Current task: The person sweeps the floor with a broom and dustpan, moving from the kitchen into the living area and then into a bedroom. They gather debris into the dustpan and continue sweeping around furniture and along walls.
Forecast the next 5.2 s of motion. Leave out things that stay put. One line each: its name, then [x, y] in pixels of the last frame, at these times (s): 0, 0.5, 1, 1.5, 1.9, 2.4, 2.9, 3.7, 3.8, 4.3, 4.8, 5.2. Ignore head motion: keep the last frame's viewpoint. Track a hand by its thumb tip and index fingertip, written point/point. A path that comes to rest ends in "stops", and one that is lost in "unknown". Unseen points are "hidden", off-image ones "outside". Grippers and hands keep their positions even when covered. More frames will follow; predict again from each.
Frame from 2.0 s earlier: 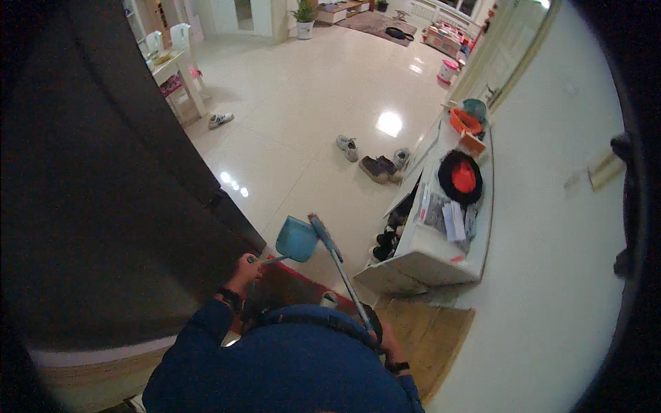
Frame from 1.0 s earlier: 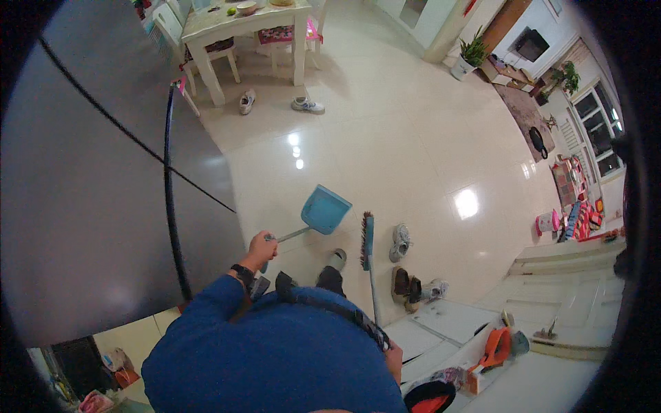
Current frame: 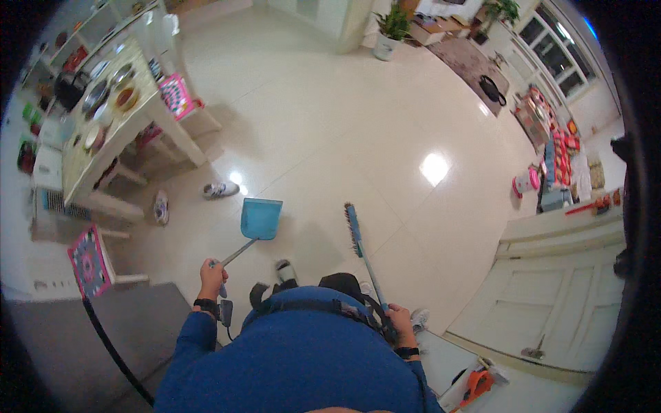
blue long-handled broom: [360, 246] [395, 173] [395, 119] [389, 121] [394, 83] [380, 75] [347, 54] [310, 21] [307, 18] [302, 19] [274, 10] outside
blue long-handled dustpan: [260, 221] [302, 138] [308, 99] [331, 70] [337, 60] [320, 41] [292, 23] [260, 18] [257, 17] [241, 8] [228, 0] [214, 4]
left hand: [220, 265]/[219, 265] [241, 186]/[238, 184] [254, 124]/[254, 123] [278, 80]/[278, 81] [298, 67]/[298, 69] [294, 56]/[296, 59] [278, 36]/[277, 37] [254, 24]/[254, 26] [253, 23]/[253, 25] [235, 16]/[233, 16] [220, 8]/[218, 7] [214, 8]/[213, 8]
right hand: [385, 313]/[384, 311] [402, 216]/[401, 217] [403, 194]/[402, 200] [399, 174]/[402, 182] [424, 120]/[425, 124] [413, 110]/[416, 116] [386, 76]/[392, 79] [355, 23]/[359, 25] [352, 20]/[356, 22] [334, 21]/[338, 22] [305, 8]/[310, 8] outside

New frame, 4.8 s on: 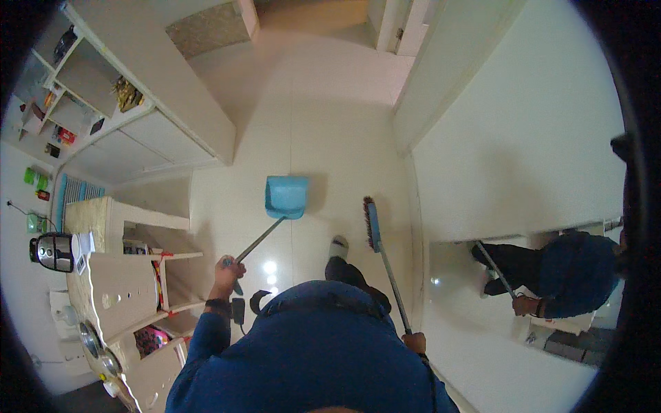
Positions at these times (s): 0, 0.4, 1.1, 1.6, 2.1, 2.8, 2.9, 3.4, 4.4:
blue long-handled broom: [381, 249] [361, 165] [373, 112] [331, 32] [338, 14] outside outside outside outside
blue long-handled dustpan: [286, 198] [260, 171] [296, 65] [274, 25] outside outside outside outside outside
left hand: [237, 266]/[234, 262] [230, 241]/[228, 241] [247, 106]/[244, 104] [250, 50]/[249, 52] outside outside outside outside outside
right hand: [404, 335]/[410, 341] [430, 237]/[437, 237] [412, 174]/[420, 181] [379, 51]/[387, 53] [357, 33]/[363, 38] [362, 4]/[364, 6] [358, 6]/[359, 7] [363, 8]/[365, 10] outside

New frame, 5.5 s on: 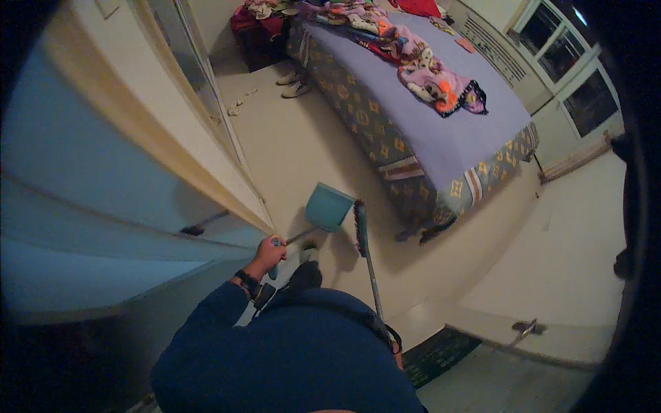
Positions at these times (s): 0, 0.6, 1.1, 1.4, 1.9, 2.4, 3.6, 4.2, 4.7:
blue long-handled broom: [367, 253] [377, 186] [350, 104] [333, 101] [295, 76] [276, 88] [293, 64] [258, 60] [253, 43]
blue long-handled dustpan: [327, 209] [320, 166] [301, 135] [283, 117] [270, 104] [270, 102] [271, 103] [257, 92] [249, 87]
left hand: [285, 251]/[284, 245] [297, 200]/[295, 200] [289, 163]/[287, 164] [278, 136]/[277, 137] [267, 112]/[266, 116] [271, 112]/[269, 117] [265, 124]/[261, 126] [255, 112]/[253, 113] [248, 104]/[246, 107]
right hand: [382, 344]/[385, 347] [424, 265]/[427, 267] [420, 172]/[416, 169] [397, 137]/[394, 132] [337, 87]/[333, 85] [321, 90]/[317, 90] [359, 71]/[350, 71] [304, 59]/[297, 60] [282, 39]/[279, 39]

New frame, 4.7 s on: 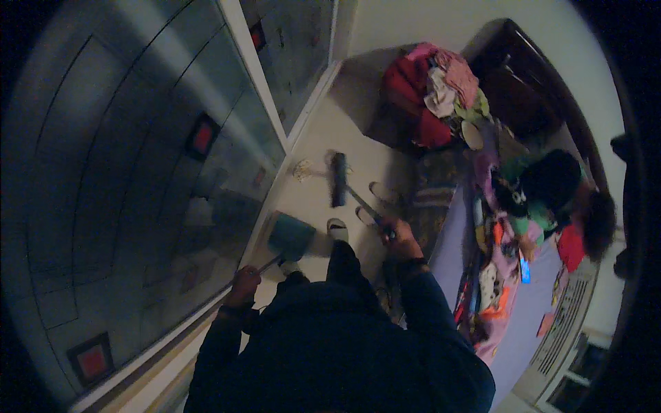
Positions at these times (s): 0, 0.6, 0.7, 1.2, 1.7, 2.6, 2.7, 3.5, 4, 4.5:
blue long-handled broom: [348, 189] [328, 179] [348, 172] [365, 109] [369, 107] [331, 171] [325, 192] [352, 263] [333, 299] [280, 317]
blue long-handled dustpan: [290, 236] [299, 224] [301, 226] [304, 213] [308, 207] [295, 225] [292, 233] [284, 287] [271, 318] [257, 319]
left hand: [258, 278]/[256, 274] [272, 279]/[270, 276] [274, 279]/[272, 277] [280, 277]/[276, 271] [288, 288]/[285, 287] [274, 284]/[272, 280] [274, 282]/[271, 280] [254, 329]/[252, 324] [255, 349]/[253, 345] [245, 344]/[245, 343]
right hand: [383, 233]/[381, 227] [378, 211]/[374, 205] [390, 208]/[388, 199] [390, 157]/[386, 147] [360, 117]/[360, 115] [377, 241]/[372, 230] [372, 257]/[365, 247] [373, 344]/[372, 335] [347, 362]/[343, 351] [334, 372]/[329, 364]

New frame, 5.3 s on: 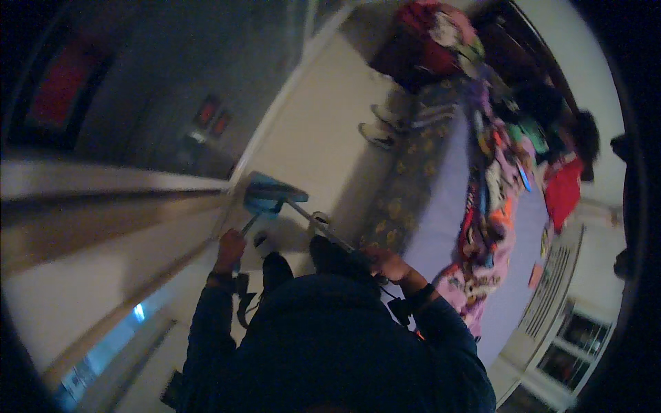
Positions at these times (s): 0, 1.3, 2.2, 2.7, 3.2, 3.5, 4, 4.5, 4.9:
blue long-handled broom: [291, 202] [289, 354] [254, 398] outside outside outside outside outside outside
blue long-handled dustpan: [263, 198] [310, 282] [285, 398] outside outside outside outside outside [436, 411]
left hand: [241, 241]/[238, 238] [270, 232]/[273, 231] [295, 376]/[297, 376] [322, 400]/[324, 399] [337, 405]/[339, 404] [351, 412]/[353, 410] [389, 407]/[390, 406] [418, 409]/[420, 409] [432, 407]/[433, 406]
right hand: [372, 273]/[361, 258] [239, 396]/[244, 392] [190, 388]/[194, 387] outside outside outside outside outside outside

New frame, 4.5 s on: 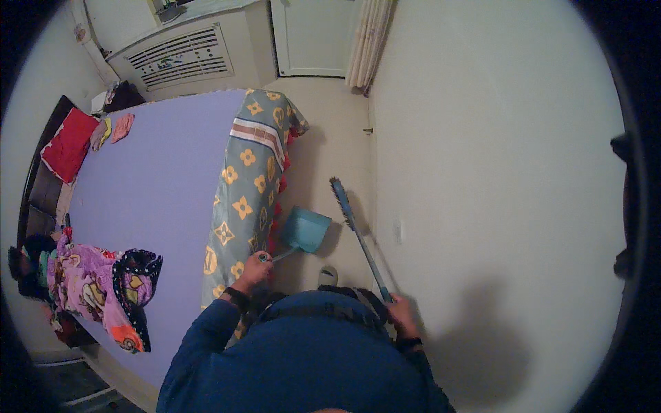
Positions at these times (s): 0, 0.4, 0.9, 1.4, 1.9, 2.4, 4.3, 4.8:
blue long-handled broom: [354, 226] [356, 165] [352, 111] [342, 70] [311, 53] [280, 43] [230, 63] [219, 54]
blue long-handled dustpan: [305, 230] [315, 167] [320, 104] [308, 68] [280, 60] [261, 60] [233, 72] [232, 77]
left hand: [270, 264]/[268, 261] [286, 208]/[284, 205] [296, 129]/[296, 127] [299, 89]/[296, 89] [280, 76]/[278, 77] [270, 71]/[268, 73] [252, 75]/[250, 77] [243, 83]/[243, 84]
right hand: [382, 306]/[381, 301] [396, 235]/[394, 229] [384, 157]/[389, 160] [383, 92]/[382, 92] [361, 56]/[359, 58] [326, 37]/[323, 39] [263, 44]/[258, 49] [259, 38]/[254, 42]

